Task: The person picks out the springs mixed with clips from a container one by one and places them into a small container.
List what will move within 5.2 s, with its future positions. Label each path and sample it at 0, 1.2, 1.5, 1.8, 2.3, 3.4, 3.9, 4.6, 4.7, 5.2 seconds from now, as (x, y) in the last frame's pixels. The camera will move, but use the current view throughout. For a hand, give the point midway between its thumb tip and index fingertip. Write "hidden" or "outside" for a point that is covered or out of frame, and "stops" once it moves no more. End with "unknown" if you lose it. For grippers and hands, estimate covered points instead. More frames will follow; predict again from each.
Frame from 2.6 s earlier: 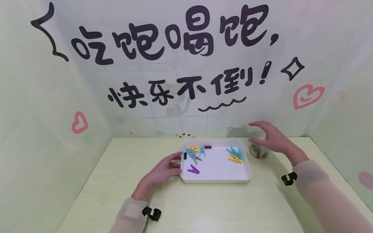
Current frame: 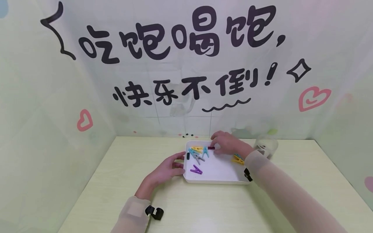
dark red spring: (211, 148) (214, 145) (217, 142) (221, 139) (234, 136) (263, 137) hidden hidden hidden hidden
right hand: (207, 150) (210, 147) (212, 144) (217, 141) (230, 138) (259, 139) (263, 139) (255, 134) (252, 133) (235, 130)

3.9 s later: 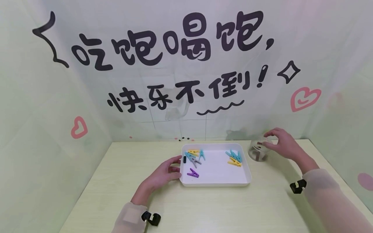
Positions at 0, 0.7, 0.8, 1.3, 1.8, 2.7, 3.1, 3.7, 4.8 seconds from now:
dark green spring: (185, 159) (185, 159) (185, 159) (185, 159) (185, 159) (185, 159) (185, 159) (185, 160) (199, 148)
right hand: (258, 140) (249, 135) (247, 134) (229, 132) (211, 136) (182, 155) (180, 161) (179, 160) (194, 150)

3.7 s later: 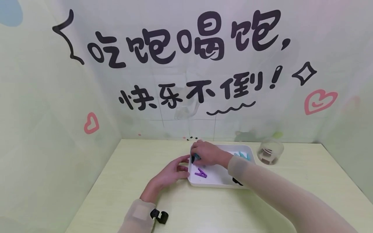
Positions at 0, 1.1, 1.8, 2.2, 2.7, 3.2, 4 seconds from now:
dark green spring: (193, 159) (208, 148) (227, 143) (237, 141) (254, 137) (269, 139) hidden
right hand: (187, 160) (203, 150) (222, 144) (232, 142) (249, 139) (264, 141) (272, 142)

